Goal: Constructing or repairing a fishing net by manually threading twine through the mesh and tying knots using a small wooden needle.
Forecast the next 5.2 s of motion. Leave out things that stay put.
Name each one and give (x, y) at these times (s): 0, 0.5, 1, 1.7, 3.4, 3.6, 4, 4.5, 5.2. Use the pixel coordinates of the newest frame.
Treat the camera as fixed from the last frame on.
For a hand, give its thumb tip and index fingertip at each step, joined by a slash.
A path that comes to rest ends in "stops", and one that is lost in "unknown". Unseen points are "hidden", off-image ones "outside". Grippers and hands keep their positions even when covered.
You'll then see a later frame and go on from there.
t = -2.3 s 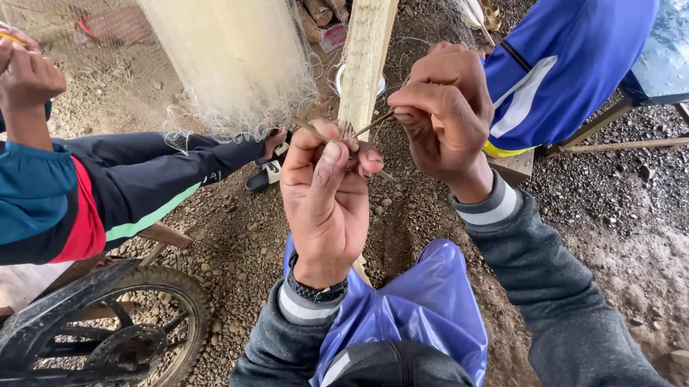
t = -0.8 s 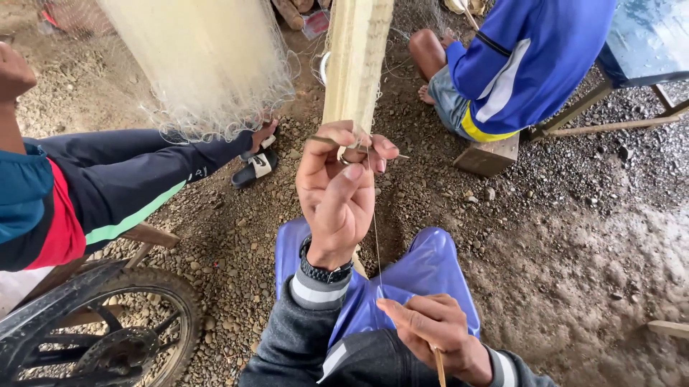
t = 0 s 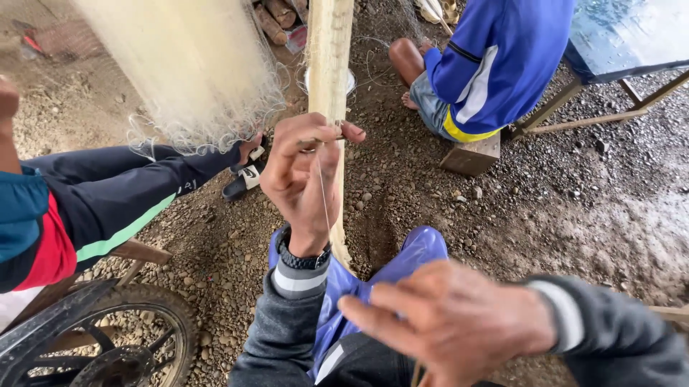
wooden netting needle with twine: (418, 372) (398, 76) (349, 86) (340, 102) (559, 209) (480, 274) (395, 344) (463, 220) (348, 98)
flat wooden mesh gauge stick: (323, 141) (319, 130) (318, 132) (320, 137) (323, 112) (324, 109) (335, 132) (320, 118) (317, 130)
cream fishing net: (328, 81) (321, 61) (317, 56) (315, 56) (320, 57) (324, 56) (332, 66) (328, 64) (316, 61)
left hand: (331, 145)/(335, 133) (304, 129)/(304, 118) (308, 133)/(307, 123) (310, 139)/(310, 130) (317, 114)/(319, 105) (319, 116)/(322, 108) (331, 136)/(333, 134) (307, 121)/(315, 119) (301, 128)/(307, 120)
right hand: outside/(345, 299) (418, 56)/(417, 44) (358, 83)/(354, 70) (352, 93)/(343, 84) (599, 236)/(562, 181) (434, 260)/(421, 236) (373, 317)/(357, 304) (477, 197)/(439, 173) (360, 92)/(355, 82)

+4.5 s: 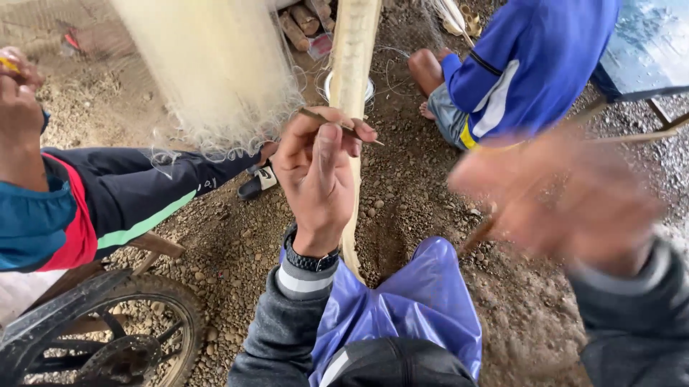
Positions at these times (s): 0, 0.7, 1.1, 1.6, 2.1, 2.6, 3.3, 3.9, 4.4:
wooden netting needle with twine: (479, 234) (369, 108) (347, 130) (385, 105) (361, 111) (680, 214) (395, 319) hidden hidden
flat wooden mesh gauge stick: (340, 127) (337, 138) (351, 135) (350, 143) (332, 120) (339, 119) (367, 123) (351, 100) (352, 109)
cream fishing net: (351, 75) (339, 72) (345, 68) (346, 74) (351, 70) (341, 64) (358, 68) (351, 53) (352, 63)
left hand: (328, 129)/(336, 127) (322, 135)/(328, 128) (337, 141)/(339, 133) (332, 142)/(337, 143) (336, 144)/(339, 125) (323, 129)/(335, 119) (352, 126)/(354, 120) (349, 108)/(346, 91) (346, 117)/(352, 95)
right hand: (494, 212)/(456, 185) (381, 103)/(376, 93) (418, 168)/(363, 103) (388, 114)/(404, 70) (352, 151)/(343, 137) outside/(657, 240) (392, 289)/(375, 274) (617, 6)/outside (648, 45)/(626, 28)

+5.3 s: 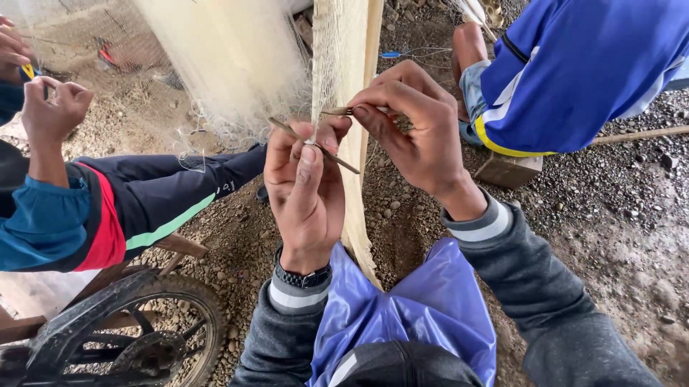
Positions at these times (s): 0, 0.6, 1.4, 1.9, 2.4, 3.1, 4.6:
wooden netting needle with twine: (344, 111) (338, 122) hidden hidden (495, 327) outside (353, 128)
flat wooden mesh gauge stick: (313, 145) (309, 146) (306, 130) (335, 130) (357, 132) (348, 163) (330, 149)
cream fishing net: (342, 81) (337, 82) (325, 79) (334, 81) (353, 83) (351, 96) (345, 81)
left hand: (312, 155)/(310, 138) (308, 157)/(300, 140) (305, 139)/(303, 119) (339, 141)/(336, 128) (353, 141)/(354, 130) (365, 170)/(358, 166) (318, 151)/(321, 142)
right hand: (358, 104)/(353, 102) (351, 120)/(341, 115) unknown

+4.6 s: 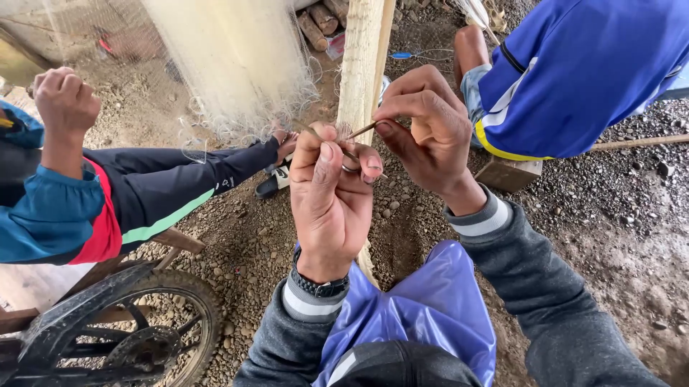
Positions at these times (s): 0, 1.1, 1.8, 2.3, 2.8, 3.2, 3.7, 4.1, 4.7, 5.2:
wooden netting needle with twine: (366, 129) (453, 353) (448, 376) (425, 110) (377, 120) (379, 119) (375, 126) (377, 128) (374, 127) (411, 174)
flat wooden mesh gauge stick: (342, 149) (355, 134) (339, 142) (352, 150) (348, 152) (347, 150) (349, 152) (348, 152) (349, 150) (355, 132)
left hand: (330, 151)/(333, 142) (354, 139)/(355, 134) (350, 150)/(352, 142) (338, 148)/(343, 139) (335, 150)/(340, 136) (337, 150)/(342, 138) (337, 151)/(342, 139) (337, 152)/(342, 140) (338, 151)/(345, 137) (358, 141)/(364, 128)
right hand: (378, 121)/(377, 112) (428, 315)/(419, 288) (469, 338)/(419, 308) (441, 87)/(435, 78) (389, 114)/(391, 98) (390, 113)/(389, 100) (389, 117)/(388, 106) (386, 120)/(385, 111) (387, 125)/(384, 110) (445, 200)/(484, 224)

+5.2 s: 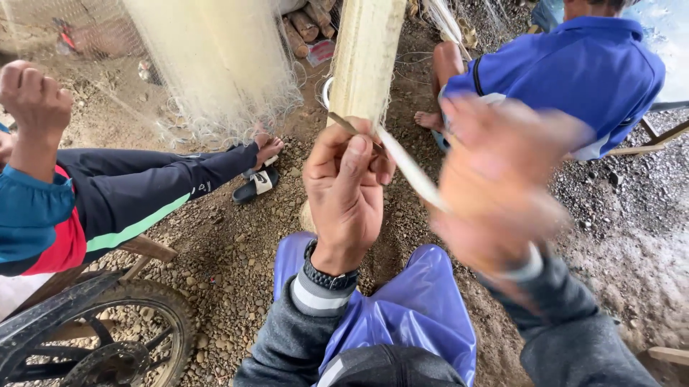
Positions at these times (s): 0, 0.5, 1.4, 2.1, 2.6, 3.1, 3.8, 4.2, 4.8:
wooden netting needle with twine: (415, 172) (450, 362) hidden (375, 120) (349, 148) (388, 249) (424, 344) hidden hidden
flat wooden mesh gauge stick: (355, 132) (368, 132) (346, 147) (350, 150) (333, 121) (354, 129) (385, 130) (362, 112) (378, 113)
cream fishing net: (363, 75) (367, 73) (360, 75) (354, 74) (360, 68) (353, 70) (380, 79) (374, 66) (378, 59)
left hand: (359, 141)/(364, 128) (357, 135)/(358, 135) (331, 143)/(337, 133) (337, 146)/(343, 135) (350, 150)/(352, 135) (345, 133)/(349, 128) (377, 132)/(379, 127) (369, 125)/(361, 101) (376, 122)/(378, 102)
right hand: (445, 198)/(490, 217) (416, 317)/(407, 294) (486, 57)/(475, 53) (410, 138)/(381, 108) (358, 169)/(343, 131) outside/(680, 241) (410, 311)/(391, 291) (487, 134)/(476, 129) unknown

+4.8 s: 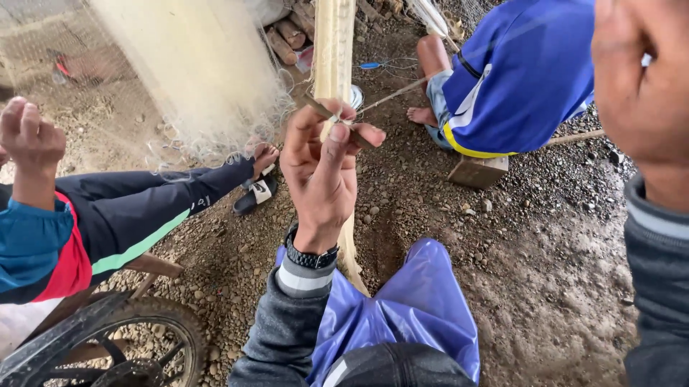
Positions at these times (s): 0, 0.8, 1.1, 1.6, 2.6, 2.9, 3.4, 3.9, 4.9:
wooden netting needle with twine: hidden (544, 96) (369, 113) (314, 121) (279, 132) (287, 137) (280, 133) (284, 128) (290, 126)
flat wooden mesh gauge stick: (340, 121) (285, 136) (280, 144) (286, 152) (245, 163) (247, 163) (252, 165) (253, 169) (256, 151)
cream fishing net: (334, 70) (315, 95) (313, 100) (312, 89) (283, 96) (280, 99) (284, 94) (281, 96) (289, 90)
left hand: (339, 130)/(339, 111) (287, 141)/(284, 123) (280, 149)/(274, 132) (286, 156)/(281, 139) (251, 167)/(246, 161) (255, 169)/(246, 156) (259, 171)/(251, 164) (260, 173)/(249, 173) (260, 156)/(247, 145)

